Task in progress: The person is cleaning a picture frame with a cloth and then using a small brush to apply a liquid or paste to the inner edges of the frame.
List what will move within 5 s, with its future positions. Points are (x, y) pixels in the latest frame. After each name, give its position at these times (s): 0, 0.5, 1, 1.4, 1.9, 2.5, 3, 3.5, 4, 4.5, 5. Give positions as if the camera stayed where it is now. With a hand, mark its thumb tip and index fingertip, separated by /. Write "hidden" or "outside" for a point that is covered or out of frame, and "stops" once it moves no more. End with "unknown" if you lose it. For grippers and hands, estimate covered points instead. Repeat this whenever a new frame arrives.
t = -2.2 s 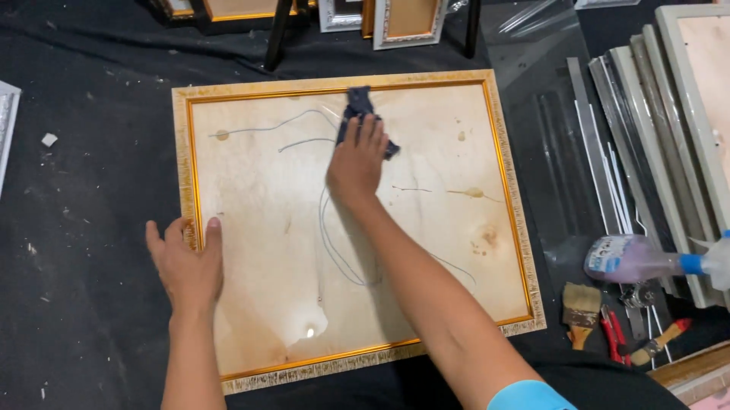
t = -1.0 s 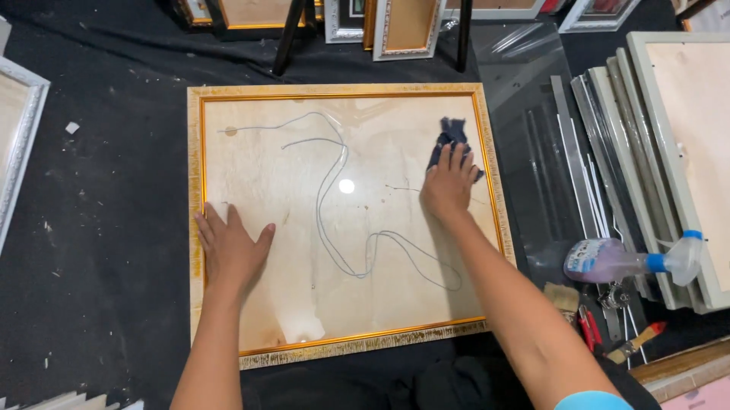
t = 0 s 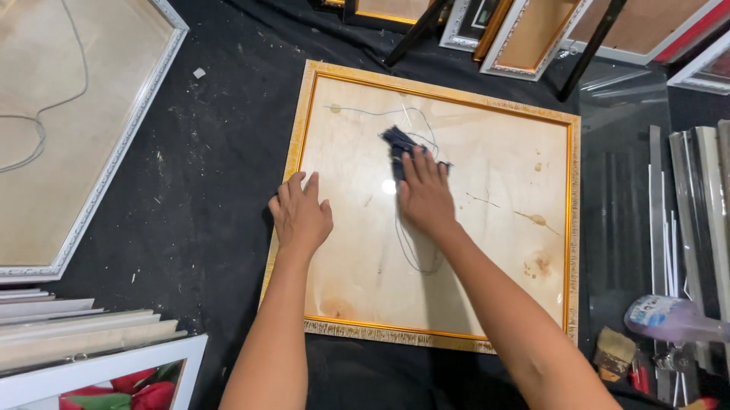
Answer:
dark navy cloth: (411, 155) (499, 240) (424, 289) (533, 260) (292, 297) (294, 202) (318, 73) (441, 96) (567, 112) (570, 239) (425, 272)
left hand: (324, 204)/(315, 178) (336, 224)/(320, 195) (381, 272)/(368, 231) (282, 247)/(253, 206) (264, 240)/(245, 210) (259, 238)/(248, 205) (282, 256)/(243, 209) (278, 258)/(245, 216) (281, 257)/(247, 219) (284, 252)/(252, 212) (286, 247)/(286, 214)
right hand: (403, 181)/(405, 156) (482, 262)/(493, 236) (426, 326)/(418, 289) (514, 269)/(536, 256) (298, 325)/(279, 298) (287, 234)/(278, 201) (302, 86)/(310, 59) (427, 104)/(435, 79) (562, 122)/(574, 105) (557, 260)/(576, 237) (397, 293)/(419, 257)

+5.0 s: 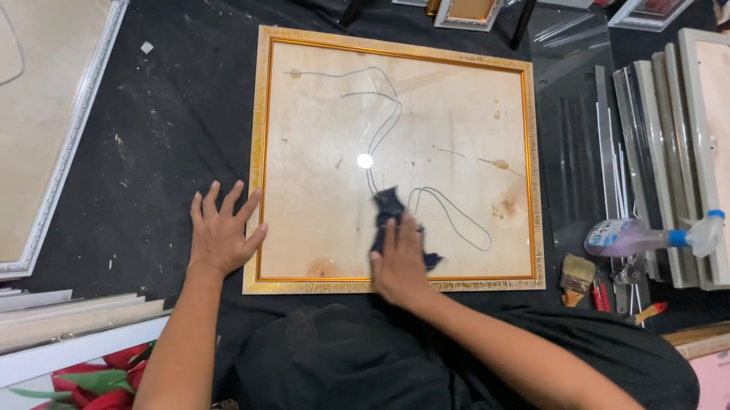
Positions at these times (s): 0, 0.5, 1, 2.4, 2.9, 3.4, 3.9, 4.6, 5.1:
dark navy cloth: (398, 230) (354, 227) (465, 194) (366, 136) (380, 120) (474, 117) (304, 105) (493, 102) (303, 62)
left hand: (264, 222)/(260, 191) (264, 190)/(255, 165) (265, 186)/(256, 161) stops
right hand: (375, 252)/(391, 218) (344, 254)/(342, 218) (438, 189)/(465, 180) (332, 150)/(354, 126) (355, 137)/(368, 112) (438, 104)/(467, 103) (283, 124)/(293, 94) (463, 79)/(490, 85) (273, 81)/(280, 60)

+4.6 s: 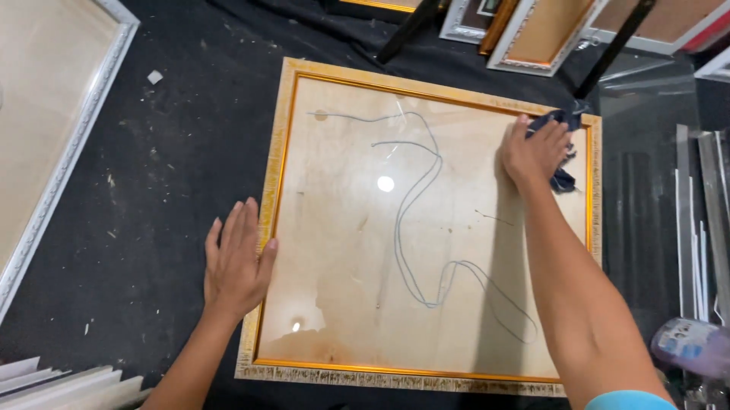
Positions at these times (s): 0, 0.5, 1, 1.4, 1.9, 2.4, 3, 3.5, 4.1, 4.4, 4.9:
dark navy cloth: (554, 146) (329, 89) (325, 293) (523, 297) (583, 282) (608, 277) stops
wide paintbrush with red-tipped wooden handle: (633, 383) (633, 383) (633, 383) (633, 383) (631, 386) (630, 388) outside (600, 375) (477, 397) (402, 386) (330, 365)
left hand: (272, 236)/(259, 201) (268, 235)/(257, 203) (269, 243)/(256, 209) (290, 266)/(269, 232) (503, 380)/(478, 319) (459, 394)/(445, 356) (314, 308)/(274, 268) (310, 304)/(264, 267) (330, 290)/(287, 251) (294, 282)/(250, 247) (241, 255)/(227, 258)
right hand: (520, 115)/(553, 121) (286, 110)/(298, 81) (328, 340)/(314, 299) (545, 329)/(512, 307) (616, 308)/(622, 282) (601, 403)/(617, 388) outside/(658, 390) (573, 355)/(587, 366) (470, 364)/(473, 378) (398, 357)/(414, 380) (326, 339)/(346, 350)

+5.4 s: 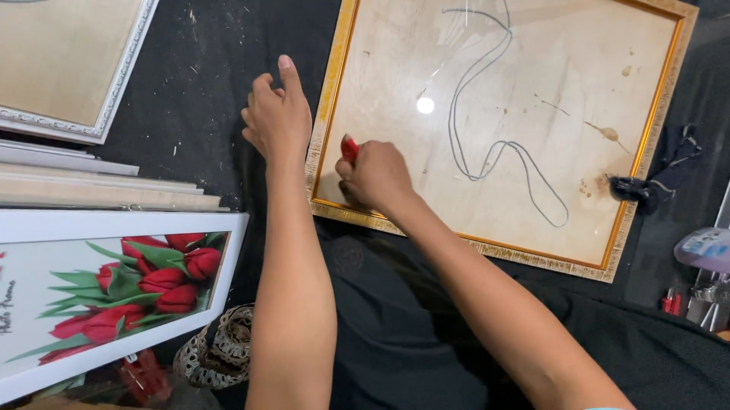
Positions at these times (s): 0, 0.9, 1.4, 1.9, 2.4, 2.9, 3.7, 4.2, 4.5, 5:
wide paintbrush with red-tipped wooden handle: (352, 169) (341, 165) (359, 121) (372, 26) (391, 4) outside outside (681, 14) outside outside
left hand: (286, 64)/(273, 80) (313, 97)/(312, 78) (310, 96)/(309, 75) (373, 123)/(355, 107) (488, 129)/(458, 76) (486, 138)/(454, 87) (486, 130)/(457, 82) (490, 131)/(458, 91) (492, 127)/(461, 88) (495, 126)/(462, 86)
right hand: (345, 159)/(362, 177) (347, 165)/(347, 166) (357, 121)/(357, 124) (377, 38)/(372, 41) outside/(391, 5) outside outside (666, 21)/(682, 8) outside outside

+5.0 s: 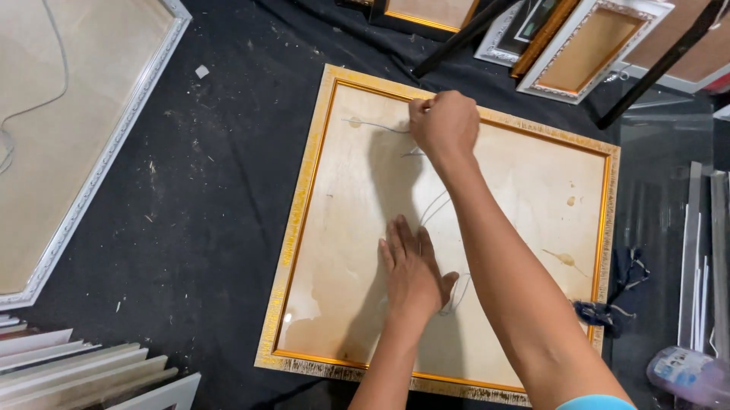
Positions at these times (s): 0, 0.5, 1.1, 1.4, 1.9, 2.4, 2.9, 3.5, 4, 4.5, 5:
wide paintbrush with red-tipped wooden handle: (422, 112) (381, 88) (359, 88) (337, 77) (460, 117) (577, 316) (602, 336) (662, 330) (639, 307) (611, 271) (643, 165)
left hand: (456, 273)/(420, 230) (452, 269)/(414, 228) (452, 270)/(416, 228) (453, 270)/(415, 227) (446, 277)/(413, 231) (451, 299)/(424, 244) (444, 306)/(430, 252) (447, 306)/(431, 252) (447, 306)/(434, 253) (449, 305)/(438, 252) (451, 302)/(438, 250)
right hand: (426, 105)/(420, 118) (380, 70)/(382, 88) (360, 73)/(364, 85) (348, 71)/(351, 85) (464, 103)/(457, 109) (575, 316)/(573, 302) (598, 330)/(581, 327) (655, 316)/(657, 304) (631, 303)/(623, 306) (618, 253)/(614, 264) (651, 160)/(644, 169)

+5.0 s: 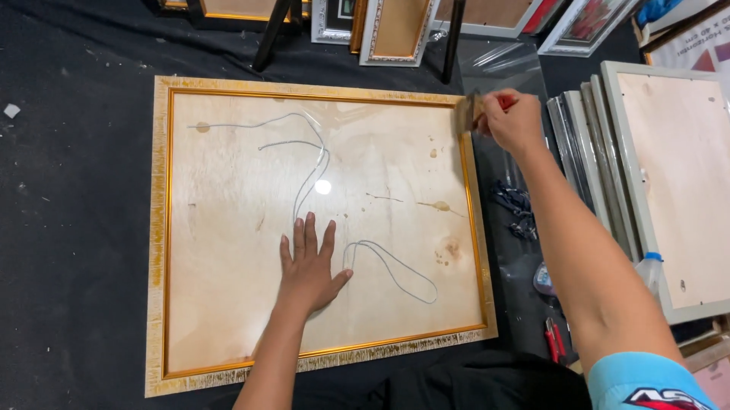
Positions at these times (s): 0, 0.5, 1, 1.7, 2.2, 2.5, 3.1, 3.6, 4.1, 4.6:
wide paintbrush with red-tipped wooden handle: (479, 110) (469, 118) (472, 106) (392, 112) (279, 102) (241, 88) (169, 84) (351, 151) (387, 318) (259, 346)
left hand: (349, 268)/(330, 225) (349, 267)/(331, 224) (350, 266)/(331, 223) (349, 265)/(329, 220) (353, 262)/(333, 215) (358, 261)/(333, 219) (359, 257)/(332, 215) (348, 268)/(333, 223) (296, 257)/(272, 219) (94, 253)/(66, 233)
right hand: (483, 105)/(481, 113) (472, 106)/(477, 119) (476, 105)/(472, 96) (383, 116)/(387, 110) (281, 93)/(291, 97) (239, 82)/(249, 90) (178, 73)/(180, 78) (343, 150)/(348, 153) (384, 309)/(401, 326) (252, 340)/(273, 347)

